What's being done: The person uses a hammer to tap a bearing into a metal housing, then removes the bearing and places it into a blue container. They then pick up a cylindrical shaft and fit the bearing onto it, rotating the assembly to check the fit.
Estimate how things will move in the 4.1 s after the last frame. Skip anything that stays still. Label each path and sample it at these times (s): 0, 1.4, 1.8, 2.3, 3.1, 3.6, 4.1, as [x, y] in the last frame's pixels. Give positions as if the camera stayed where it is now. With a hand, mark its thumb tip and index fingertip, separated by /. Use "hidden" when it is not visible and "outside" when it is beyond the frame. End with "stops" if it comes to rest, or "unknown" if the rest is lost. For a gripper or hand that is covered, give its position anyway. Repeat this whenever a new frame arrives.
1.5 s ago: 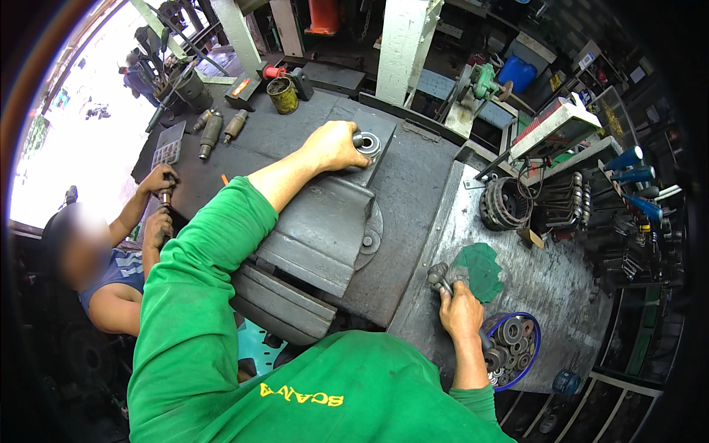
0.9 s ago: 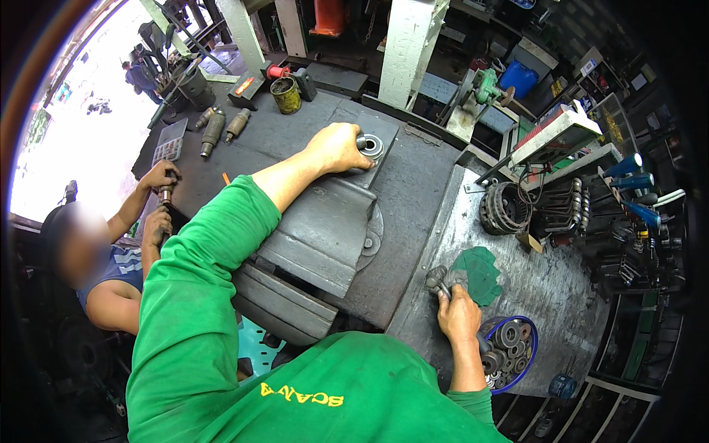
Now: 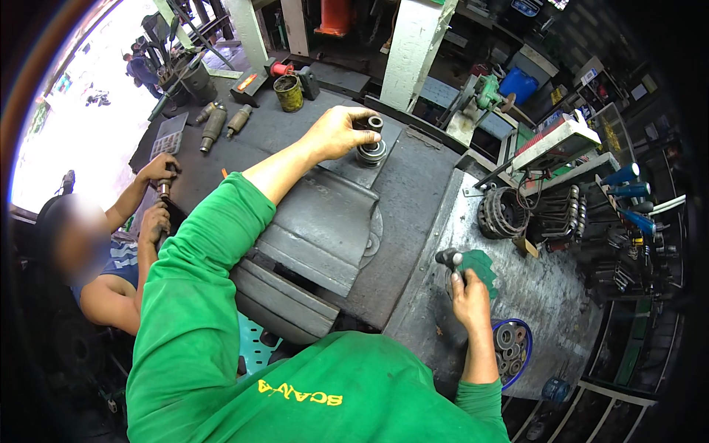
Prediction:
ball-peen hammer: [458, 277] [466, 256] [459, 286] stops
silver metal housing ring: [372, 148] [372, 148] [371, 139] [487, 256] [456, 320] [449, 378] [507, 400]
small ball bearing: hidden hidden hidden hidden hidden [414, 353] [374, 379]
dark cylindrical socket: [373, 124] [351, 117] [363, 138] [450, 280] [415, 322] [399, 367] [362, 392]
left hand: [378, 138]/[380, 123] [362, 131]/[350, 115] [377, 157]/[361, 131] [475, 215]/[503, 249] [425, 295]/[436, 309] [407, 336]/[422, 355] [365, 364]/[384, 374]
right hand: [454, 275]/[461, 282] [456, 253]/[464, 252] [450, 288]/[461, 275] [482, 299]/[495, 281] [445, 342]/[474, 312] [431, 386]/[454, 364] [491, 398]/[512, 384]

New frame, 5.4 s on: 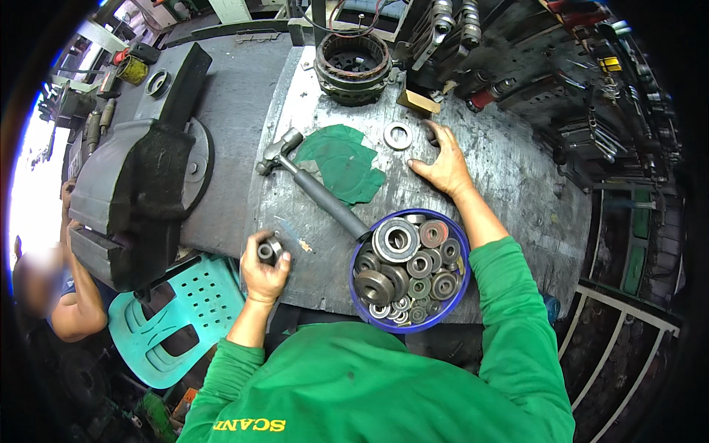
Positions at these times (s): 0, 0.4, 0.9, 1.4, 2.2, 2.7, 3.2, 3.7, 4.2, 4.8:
ball-peen hammer: [314, 189] [314, 189] [316, 186] [410, 104] [415, 127] [409, 132] [408, 122] [411, 121] [406, 129] [428, 138]
dark cylindrical socket: [265, 253] [259, 256] [281, 251] [278, 251] [266, 257] stops
right hand: [409, 163]/[426, 122] [430, 159]/[428, 127] [290, 185]/[299, 164] [414, 101]/[414, 90] [412, 123]/[420, 124] [407, 132]/[414, 129] [407, 120]/[414, 121] [411, 116]/[416, 114] [404, 131]/[413, 130] [424, 141]/[431, 142]

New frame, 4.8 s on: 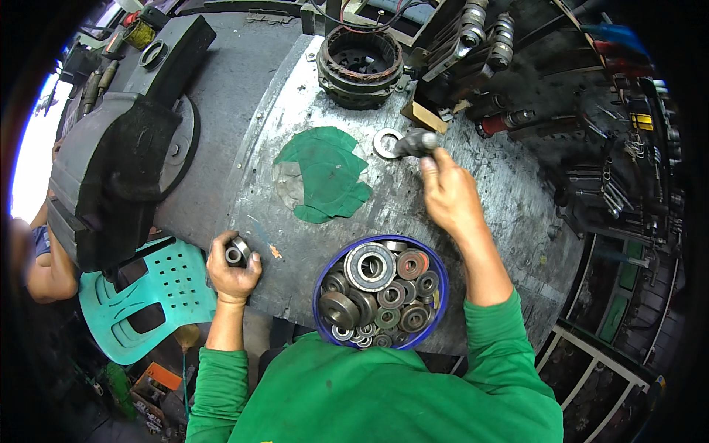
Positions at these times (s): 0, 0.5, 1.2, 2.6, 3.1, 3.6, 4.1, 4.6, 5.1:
ball-peen hammer: [428, 159] [457, 215] [458, 212] [399, 142] [434, 184] [445, 197] [455, 209] [464, 220] [464, 220]
silver metal housing ring: [388, 143] [388, 143] [388, 143] [388, 143] [388, 143] [388, 143] [340, 204] [277, 314] [229, 302]
small ball bearing: [240, 249] [236, 249] [239, 247] [243, 248] [245, 249] [245, 242] [258, 237] [273, 227] [290, 216]
dark cylindrical socket: [234, 256] [229, 255] [232, 253] [237, 255] [238, 256] [238, 247] [253, 235] [232, 248] [205, 265]
left hand: [255, 252]/[233, 234] [254, 250]/[231, 233] [255, 249]/[233, 231] [257, 251]/[236, 233] [259, 252]/[238, 233] [259, 245]/[239, 227] [274, 240]/[252, 222] [320, 235]/[321, 203] [212, 257]/[231, 255]
right hand: [422, 160]/[430, 162] [451, 218]/[462, 210] [453, 211]/[461, 202] [395, 145]/[410, 146] [430, 183]/[437, 177] [393, 156]/[402, 120] [342, 233]/[338, 166] [315, 358]/[270, 270] [254, 342]/[239, 256]

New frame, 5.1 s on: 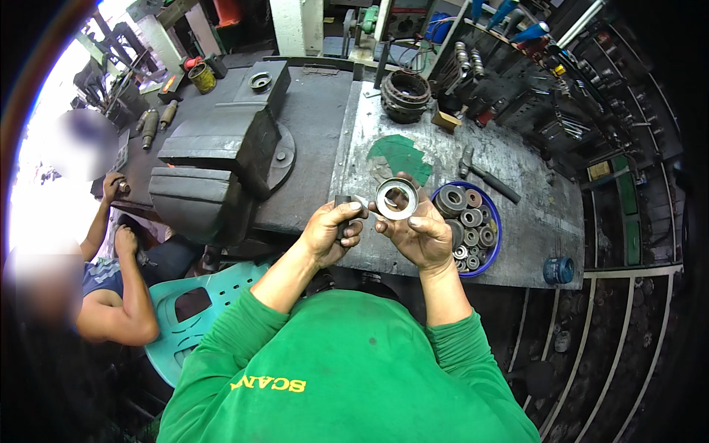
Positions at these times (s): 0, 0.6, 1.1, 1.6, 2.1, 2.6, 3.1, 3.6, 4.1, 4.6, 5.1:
silver metal housing ring: [397, 198] [339, 189] [346, 207] [266, 249] [326, 381] [386, 354] [406, 392] [388, 313] [478, 285] [499, 246] [519, 239]
small ball bearing: [360, 206] [360, 206] [360, 206] [360, 206] [360, 206] [360, 206] [360, 206] [360, 206] [360, 206] [385, 195] hidden
dark cylindrical socket: [342, 216] [318, 213] [322, 214] [341, 251] [358, 283] [373, 309] [372, 268] [401, 227] [395, 219] stops
left hand: [353, 203]/[363, 205] [326, 197]/[332, 198] [337, 220]/[333, 211] [245, 239]/[265, 237] [312, 309]/[315, 297] [369, 324]/[365, 314] [376, 270]/[364, 259] [393, 240]/[394, 220] [392, 232]/[390, 207] [391, 204]/[376, 194] [478, 223]/[480, 216]
right hand: [417, 220]/[399, 171] [348, 213]/[341, 169] [346, 239]/[331, 194] [278, 273]/[244, 242] [359, 375]/[309, 385] [404, 353]/[377, 347] [439, 388]/[397, 396] [404, 326]/[377, 296] [473, 302]/[476, 267] [497, 260]/[502, 232] [511, 252]/[524, 224]

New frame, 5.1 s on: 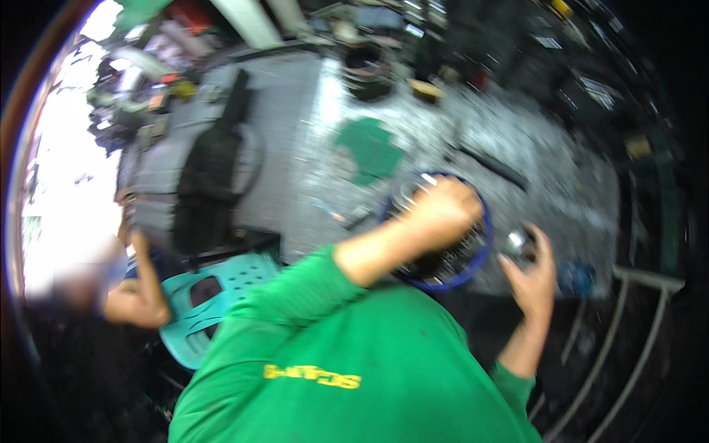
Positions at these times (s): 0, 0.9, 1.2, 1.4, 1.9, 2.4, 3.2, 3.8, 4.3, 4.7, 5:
silver metal housing ring: [517, 245] [376, 222] [378, 243] [416, 276] [424, 273] [407, 217] [331, 312] [294, 369] [286, 372] [321, 405] [353, 413]
shallow steel cup ring: [213, 93] [213, 93] [213, 93] [214, 93] [266, 91] [344, 157] stops
left hand: [461, 222]/[464, 214] [281, 218]/[264, 184] [267, 93]/[248, 84] [261, 89]/[242, 88] [308, 113]/[287, 98] [354, 229]/[357, 209] [335, 324]/[329, 311] [299, 370]/[296, 372] [292, 378]/[280, 378] [320, 400]/[326, 396] [357, 419]/[351, 434]
right hand: [503, 262]/[526, 226] [378, 246]/[381, 198] [375, 268]/[380, 220] [402, 295]/[422, 255] [411, 293]/[433, 251] [405, 246]/[411, 195] [331, 310]/[325, 303] [296, 375]/[287, 365] [287, 379]/[286, 365] [331, 411]/[310, 411] [354, 420]/[355, 413]

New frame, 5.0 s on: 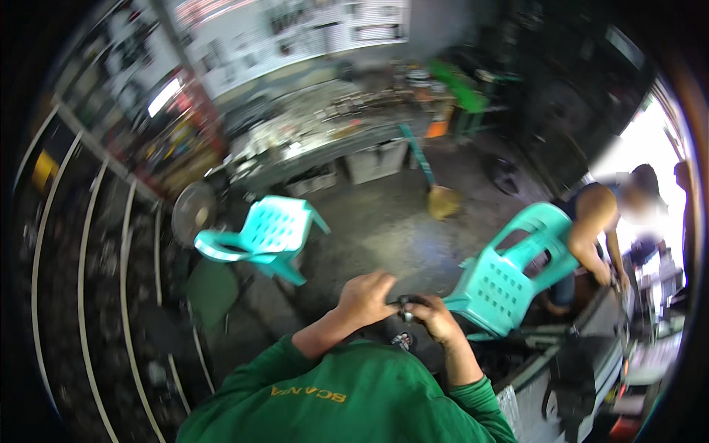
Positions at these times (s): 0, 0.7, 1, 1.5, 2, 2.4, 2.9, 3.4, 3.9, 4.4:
silver metal housing ring: [405, 308] [311, 268] [332, 227] [389, 212] [434, 229] [408, 187] [400, 179] [375, 154] [411, 196] [434, 283]
cylindrical drive shaft assembly: hidden hidden hidden hidden [282, 163] [283, 155] [282, 156] [314, 130] [409, 193] [436, 278]
left hand: [398, 305]/[393, 281] [293, 271]/[308, 273] [315, 225]/[325, 227] [318, 185]/[315, 187] [289, 162]/[277, 165] [290, 155]/[278, 154] [288, 155]/[278, 156] [317, 136]/[313, 125] [402, 205]/[422, 192] [425, 283]/[444, 291]
right hand: [404, 306]/[399, 302] [314, 290]/[323, 257] [331, 245]/[340, 211] [384, 218]/[394, 206] [425, 233]/[433, 235] [400, 189]/[412, 188] [391, 182]/[404, 180] [367, 159]/[383, 150] [394, 202]/[427, 197] [422, 273]/[452, 286]

